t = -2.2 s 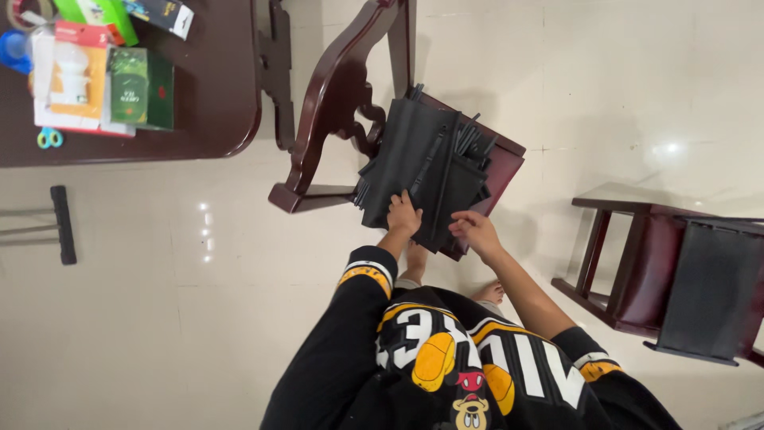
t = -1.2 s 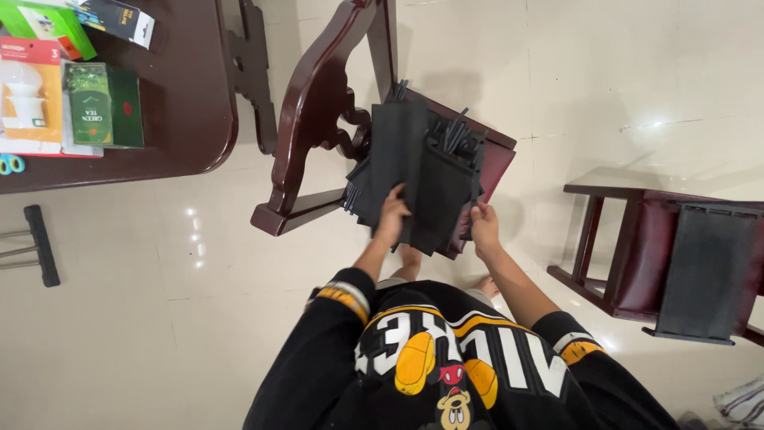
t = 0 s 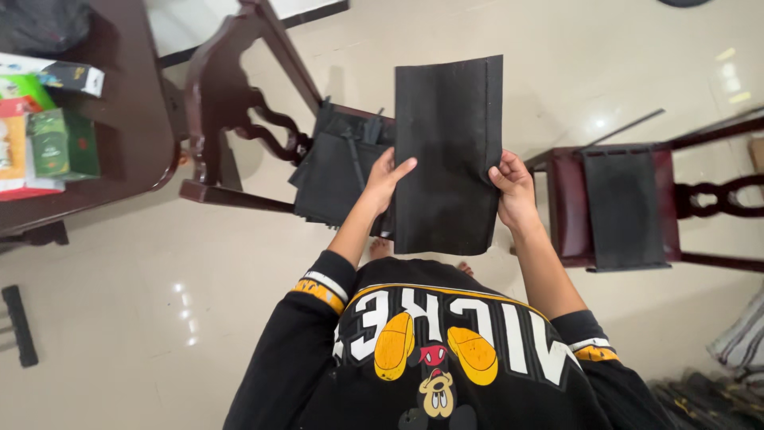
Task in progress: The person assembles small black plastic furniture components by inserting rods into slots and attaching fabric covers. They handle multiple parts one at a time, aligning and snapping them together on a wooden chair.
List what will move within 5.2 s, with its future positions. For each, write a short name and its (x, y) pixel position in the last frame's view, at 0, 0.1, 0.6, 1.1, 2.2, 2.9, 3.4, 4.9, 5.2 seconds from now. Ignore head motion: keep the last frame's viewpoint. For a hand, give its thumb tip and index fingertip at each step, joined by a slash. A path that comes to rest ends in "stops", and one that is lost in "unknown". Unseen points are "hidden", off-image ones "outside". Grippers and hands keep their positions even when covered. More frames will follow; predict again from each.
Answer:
black fabric shelf cover: (448, 155) (463, 150) (557, 138) (505, 110) (509, 18) (550, 15) (603, 32) (626, 23) (618, 40)
left hand: (413, 162)/(412, 148) (430, 149)/(428, 141) (523, 174)/(551, 157) (467, 132)/(492, 112) (470, 29)/(480, 2) (550, 4)/outside (566, 66)/(565, 72) (579, 89)/(574, 86) (575, 91)/(564, 92)
right hand: (490, 168)/(493, 151) (510, 170)/(513, 154) (649, 149)/(605, 127) (626, 138)/(618, 134) (567, 42)/(572, 35) (592, 93)/(592, 94) (665, 66)/(667, 66) (683, 63)/(685, 57) (682, 73)/(688, 65)

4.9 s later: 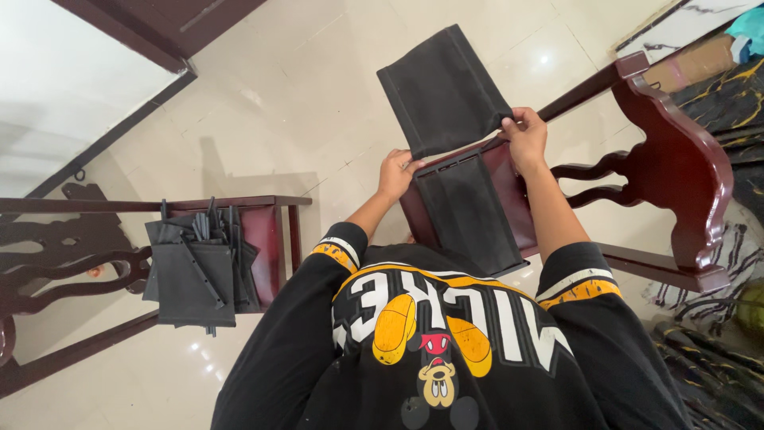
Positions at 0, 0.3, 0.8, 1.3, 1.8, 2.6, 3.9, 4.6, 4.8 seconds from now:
black fabric shelf cover: (444, 93) (446, 107) (458, 106) (448, 132) (484, 136) (439, 134) (453, 133) (446, 102) (465, 84)
left hand: (422, 163)/(417, 160) (421, 164)/(412, 166) (428, 171)/(424, 159) (509, 137)/(524, 109) (497, 118)/(497, 115) (508, 123)/(504, 120) (385, 147)/(404, 161) (415, 107)/(412, 85) (433, 108)/(432, 100)
right hand: (506, 118)/(506, 112) (512, 124)/(515, 116) (516, 124)/(520, 119) (515, 132)/(516, 126) (511, 135)/(512, 119) (507, 136)/(509, 123) (504, 133)/(508, 122) (502, 139)/(504, 130) (498, 140)/(499, 131)

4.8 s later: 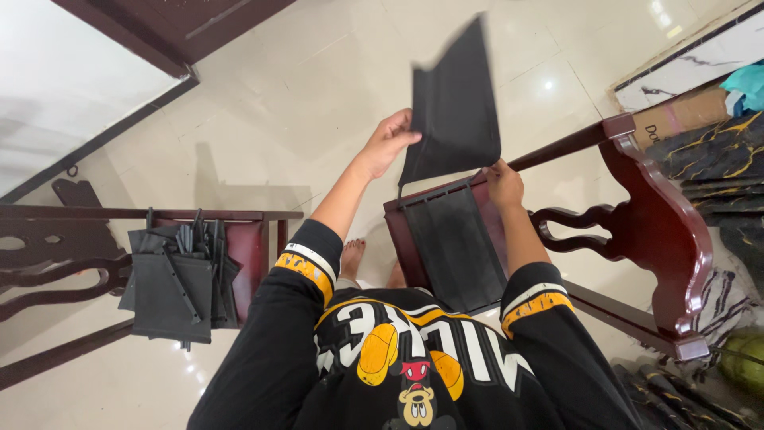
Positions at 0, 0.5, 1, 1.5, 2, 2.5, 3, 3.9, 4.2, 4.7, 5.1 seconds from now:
black fabric shelf cover: (456, 113) (482, 108) (480, 138) (469, 142) (460, 141) (449, 149) (456, 154) (439, 151) (435, 157) (425, 163) (426, 163)
black rack frame with rods and fitted shelf: (454, 247) (454, 247) (454, 247) (454, 247) (454, 247) (454, 247) (451, 246) (442, 254) (437, 256) (430, 253) (427, 254)
left hand: (423, 135)/(422, 127) (412, 188)/(408, 181) (410, 189)/(405, 179) (411, 189)/(406, 181) (407, 178)/(402, 175) (407, 181)/(397, 176) (408, 195)/(405, 185) (393, 200)/(388, 198) stops
right hand: (485, 169)/(486, 160) (485, 167)/(488, 161) (489, 170)/(494, 158) (493, 151)/(488, 149) (487, 162)/(486, 149) (482, 162)/(482, 146) (480, 161)/(476, 149) (473, 186)/(469, 166) (472, 183)/(466, 167) (460, 185)/(455, 165) (459, 186)/(454, 171)

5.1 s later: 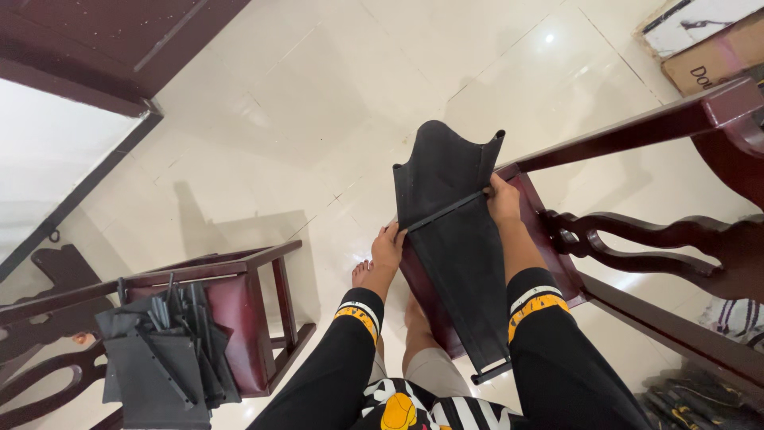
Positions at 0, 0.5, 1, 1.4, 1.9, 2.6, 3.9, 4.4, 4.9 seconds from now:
black fabric shelf cover: (444, 170) (441, 174) (482, 198) (533, 231) (530, 207) (636, 250) (707, 304) (681, 293) (691, 321)
black rack frame with rods and fitted shelf: (463, 275) (462, 277) (492, 292) (533, 351) (535, 326) (636, 396) (580, 402) (568, 385) (574, 414)
left hand: (404, 230)/(399, 223) (404, 232)/(398, 225) (445, 235)/(432, 190) (438, 257)/(439, 238) (473, 242)/(461, 235) (660, 335)/(629, 301) (520, 329)/(538, 292) (506, 299)/(529, 271) (500, 381)/(528, 316)
right hand: (493, 193)/(484, 175) (494, 195)/(485, 179) (503, 194)/(504, 176) (597, 211)/(587, 204) (588, 291)/(622, 260) (522, 336)/(522, 318) (705, 420)/(752, 391) outside/(703, 396) outside

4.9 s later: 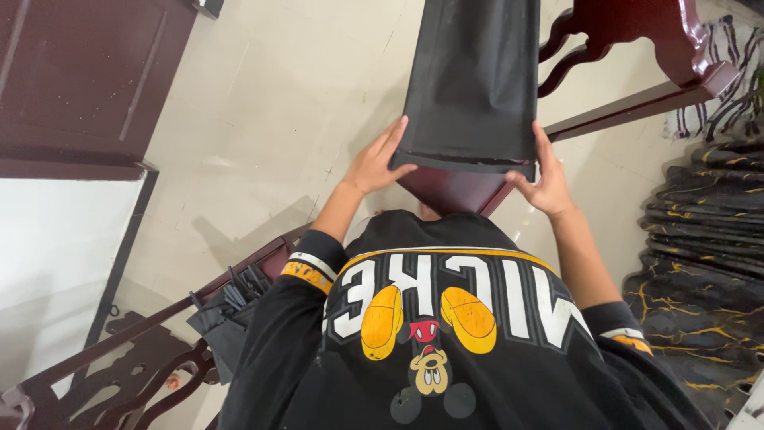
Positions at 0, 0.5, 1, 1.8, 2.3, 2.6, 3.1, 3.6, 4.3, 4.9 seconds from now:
black fabric shelf cover: (473, 72) (474, 75) (474, 74) (474, 66) (472, 66) (477, 65) (471, 65) (484, 78) (476, 105) (474, 90)
black rack frame with rods and fitted shelf: (463, 166) (464, 166) (465, 160) (461, 158) (458, 153) (466, 166) (456, 189) (462, 196) (457, 213) (455, 200)
left hand: (414, 168)/(402, 118) (427, 165)/(396, 121) (429, 162)/(396, 123) (432, 164)/(396, 104) (437, 157)/(392, 110) (424, 152)/(400, 120) (409, 94)/(405, 102) (420, 100)/(416, 104) (411, 134)/(410, 138) (426, 77)/(416, 94)
right hand: (506, 176)/(537, 125) (499, 172)/(545, 130) (499, 163)/(541, 131) (487, 176)/(536, 120) (482, 162)/(536, 118) (489, 182)/(543, 128) (523, 80)/(525, 100) (536, 96)/(528, 104) (530, 124)/(527, 145) (530, 119)/(529, 142)

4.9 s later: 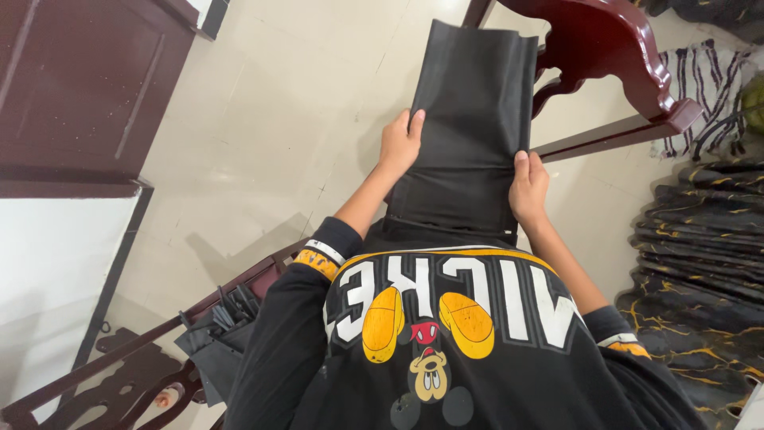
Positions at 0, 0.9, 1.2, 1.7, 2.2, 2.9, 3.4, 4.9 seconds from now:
black fabric shelf cover: (468, 125) (454, 91) (451, 101) (433, 115) (392, 102) (365, 100) (378, 103) (384, 145)
black rack frame with rods and fitted shelf: (451, 229) (453, 185) (450, 192) (435, 193) (398, 183) (399, 192) (404, 192) (303, 225)
left hand: (422, 113)/(413, 128) (375, 156)/(393, 146) (377, 164)/(385, 144) (357, 159)/(371, 142) (311, 156)/(326, 134) (311, 131)/(323, 128) (308, 131)/(321, 115) (289, 213)/(254, 196)
right hand: (522, 153)/(522, 174) (543, 145)/(521, 128) (550, 158)/(518, 136) (525, 149)/(483, 151) (466, 133)/(450, 134) (445, 140)/(438, 138) (452, 136)/(443, 134) (479, 107)/(464, 80)

